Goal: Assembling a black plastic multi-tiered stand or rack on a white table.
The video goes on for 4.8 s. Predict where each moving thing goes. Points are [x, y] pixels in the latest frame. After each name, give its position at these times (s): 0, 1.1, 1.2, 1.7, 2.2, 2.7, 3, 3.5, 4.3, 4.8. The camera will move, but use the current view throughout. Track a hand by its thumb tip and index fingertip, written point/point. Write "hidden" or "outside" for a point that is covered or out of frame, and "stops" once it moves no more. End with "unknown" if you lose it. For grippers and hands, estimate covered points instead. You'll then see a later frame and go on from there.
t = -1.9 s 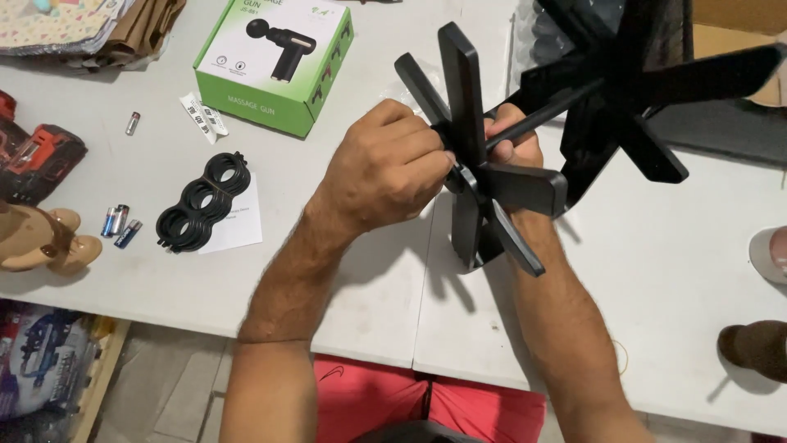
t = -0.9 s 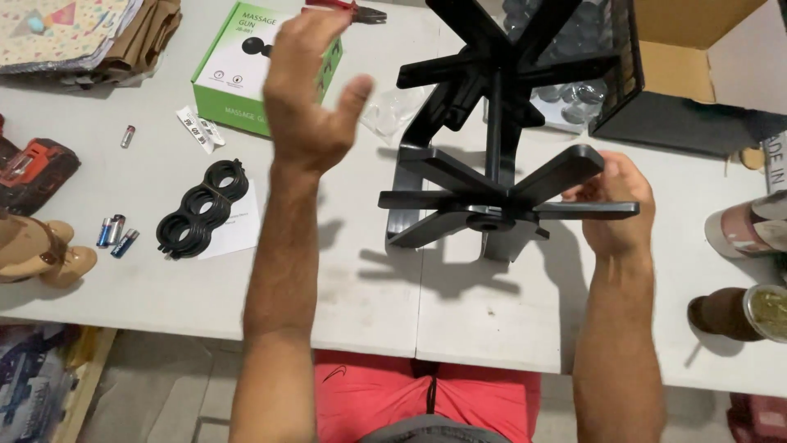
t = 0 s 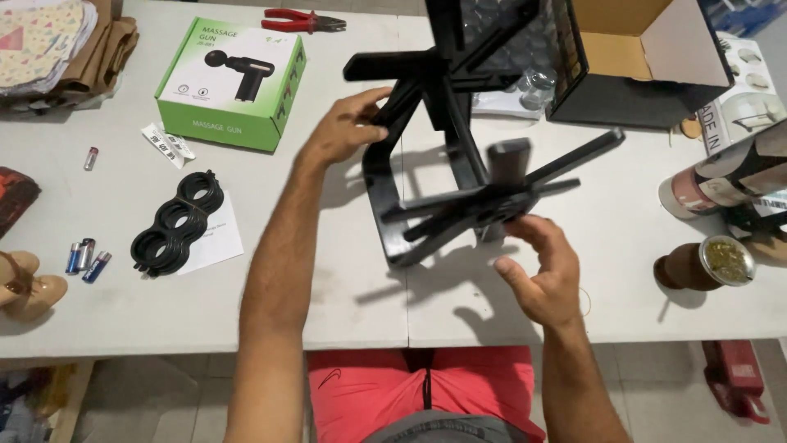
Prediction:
black plastic spoked wheel stand: [455, 148] [498, 138] [494, 128] [510, 131] [512, 140] [519, 139] [522, 141] [523, 145] [526, 135] [535, 148]
left hand: [381, 135]/[391, 89] [422, 117]/[395, 136] [422, 114]/[415, 140] [440, 123]/[421, 145] [439, 123]/[420, 142] [446, 141]/[421, 150] [453, 144]/[429, 144] [452, 144]/[428, 143] [439, 129]/[425, 109] [499, 278]/[487, 235]
right hand: [497, 260]/[522, 217] [481, 203]/[497, 190] [469, 144]/[483, 119] [494, 108]/[496, 122] [465, 133]/[466, 141] [460, 131]/[471, 136] [467, 127]/[474, 134] [455, 122]/[472, 134] [466, 136]/[463, 106] [524, 279]/[523, 270]

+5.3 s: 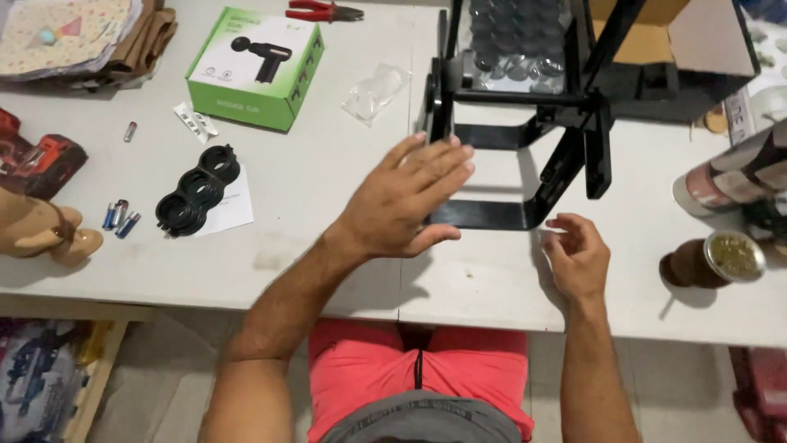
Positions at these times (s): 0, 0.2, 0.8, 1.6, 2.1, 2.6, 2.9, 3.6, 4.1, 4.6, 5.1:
black plastic spoked wheel stand: [516, 121] [501, 109] [504, 110] [516, 99] [522, 98] [502, 108] [494, 105] [490, 105] [490, 108] stops
left hand: [470, 236]/[473, 166] [451, 232]/[456, 177] [452, 210]/[452, 151] [440, 162]/[441, 122] [480, 188]/[492, 169] [557, 101]/[534, 114] [548, 107]/[536, 112] [549, 103]/[537, 115] [548, 105]/[538, 115] [520, 217]/[529, 201] [380, 192]/[380, 201]
right hand: [548, 237]/[559, 216] [550, 237]/[555, 216] [546, 235]/[552, 222] [543, 239]/[545, 230] [585, 185]/[589, 171] [584, 129]/[601, 94] [584, 124]/[592, 98] [591, 111]/[584, 133] [607, 91]/[602, 130] [593, 181]/[607, 150] [557, 212]/[562, 209]

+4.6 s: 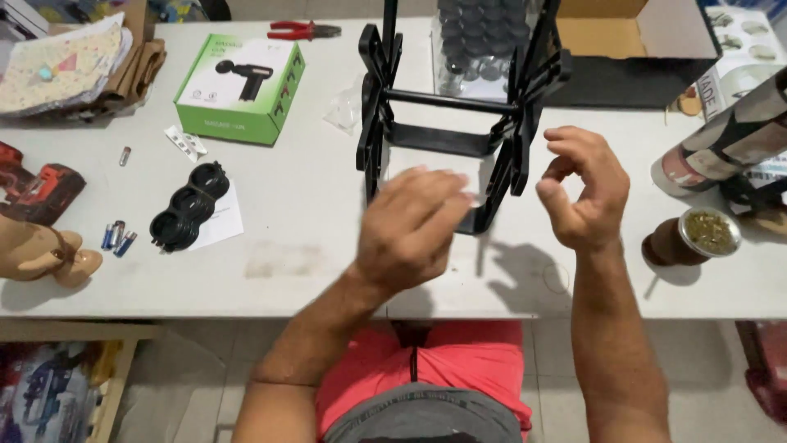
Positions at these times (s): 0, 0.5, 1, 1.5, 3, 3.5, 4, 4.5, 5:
black plastic spoked wheel stand: [448, 118] [448, 118] [446, 120] [426, 131] [488, 143] stops
stack of black three-ring holders: [189, 206] [189, 206] [189, 206] [189, 206] [317, 256] [324, 268] [329, 271] [334, 282] [342, 290]
yellow rubber band: hidden hidden hidden hidden [318, 250] [328, 261] [341, 265] [367, 269] [320, 239]
left hand: [466, 214]/[475, 198] [349, 201]/[351, 210] [380, 205]/[381, 187] [345, 187]/[356, 161] [327, 273]/[337, 250] [337, 290]/[352, 259] [342, 298]/[351, 265] [338, 311]/[357, 285] [341, 322]/[362, 295]
right hand: [538, 175]/[550, 145] [516, 207]/[522, 204] [473, 243]/[480, 222] [497, 242]/[502, 222] [337, 251]/[331, 239] [342, 257]/[351, 259] [358, 262]/[363, 268] [380, 258]/[400, 254] [384, 209]/[404, 198]

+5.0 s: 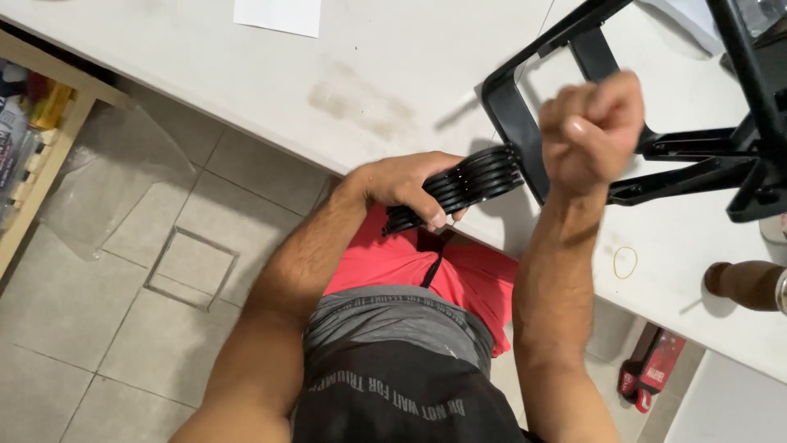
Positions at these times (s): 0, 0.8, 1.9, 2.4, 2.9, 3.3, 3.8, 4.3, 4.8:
black plastic spoked wheel stand: [689, 86] [689, 86] [689, 86] [689, 86] [689, 86] [689, 86] [689, 86] [699, 66] [726, 73]
stack of black three-ring holders: [455, 188] [423, 209] [510, 133] [487, 73] [590, 97] stops
black three-ring holder: hidden hidden [524, 178] [605, 203] [592, 215] [584, 249] outside outside outside
yellow rubber band: [440, 108] outside [381, 19] stops
left hand: [439, 224]/[469, 203] [421, 249]/[465, 224] [492, 156]/[484, 132] [449, 105]/[466, 53] [537, 169]/[540, 138] [573, 244]/[560, 246] [613, 94]/[625, 70] [680, 110]/outside [726, 89]/outside
right hand: [570, 119]/[598, 117] [394, 25]/outside [513, 169]/[513, 171] [592, 192]/[582, 191] [587, 208]/[570, 207] [554, 257]/[554, 230] [740, 320]/outside [725, 182]/outside [738, 179]/outside

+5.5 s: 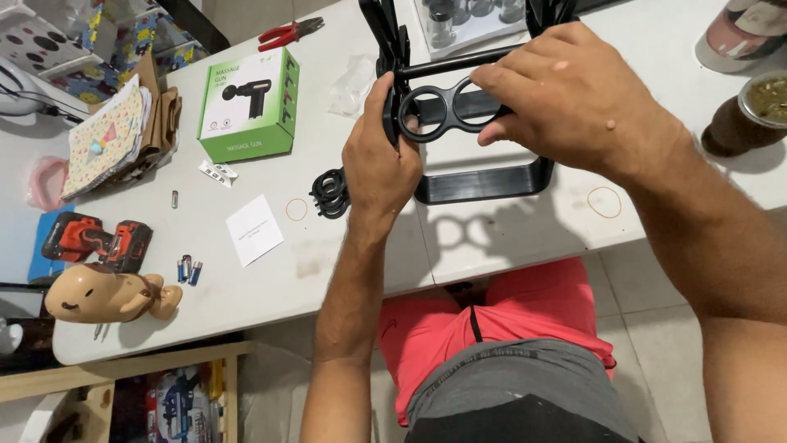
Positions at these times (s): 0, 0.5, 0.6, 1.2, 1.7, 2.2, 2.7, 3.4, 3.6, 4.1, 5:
black plastic spoked wheel stand: [467, 76] [475, 75] [475, 75] [487, 77] [482, 79] [487, 80] [484, 76] stops
stack of black three-ring holders: [334, 190] [334, 190] [334, 190] [334, 190] [334, 190] [334, 190] [334, 190] [334, 190] [345, 176] [354, 172] [311, 208]
black three-ring holder: [473, 106] [487, 102] [487, 102] [483, 111] [481, 112] [485, 111] stops
left hand: [406, 120]/[389, 75] [424, 149]/[411, 105] [528, 146]/[520, 86] [570, 118]/[569, 92] [558, 122]/[562, 86] [554, 145]/[546, 57] [571, 129]/[561, 56] [381, 199]/[373, 181] [387, 181]/[374, 160] [381, 175]/[375, 149] [475, 110]/[493, 86]
right hand: [477, 140]/[482, 78] [649, 77]/[647, 62] [574, 142]/[598, 73] [581, 107]/[590, 69] [576, 108]/[589, 72] [569, 117]/[594, 69] [578, 137]/[600, 77] [556, 168]/[566, 137] [560, 166]/[565, 145] [579, 157]/[605, 115] [595, 139]/[608, 116]

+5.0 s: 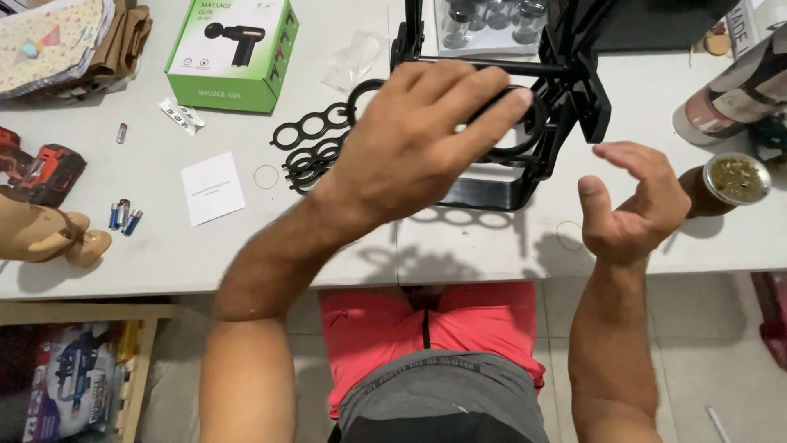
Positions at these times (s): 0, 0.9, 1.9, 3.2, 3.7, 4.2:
stack of black three-ring holders: [317, 164] [317, 164] [317, 164] [317, 164] [317, 164] [339, 155]
black three-ring holder: [443, 113] [499, 89] [484, 108] [497, 109] [472, 146] [472, 146]
left hand: [495, 116]/[519, 95] [546, 102]/[547, 105] [408, 123]/[422, 71] [397, 125]/[413, 55] [393, 162]/[422, 132] [345, 153]/[334, 125]
right hand: [589, 173]/[605, 154] [585, 134]/[603, 103] [426, 140]/[424, 71] [444, 148]/[450, 99] [650, 127]/[670, 63] [583, 177]/[587, 146]

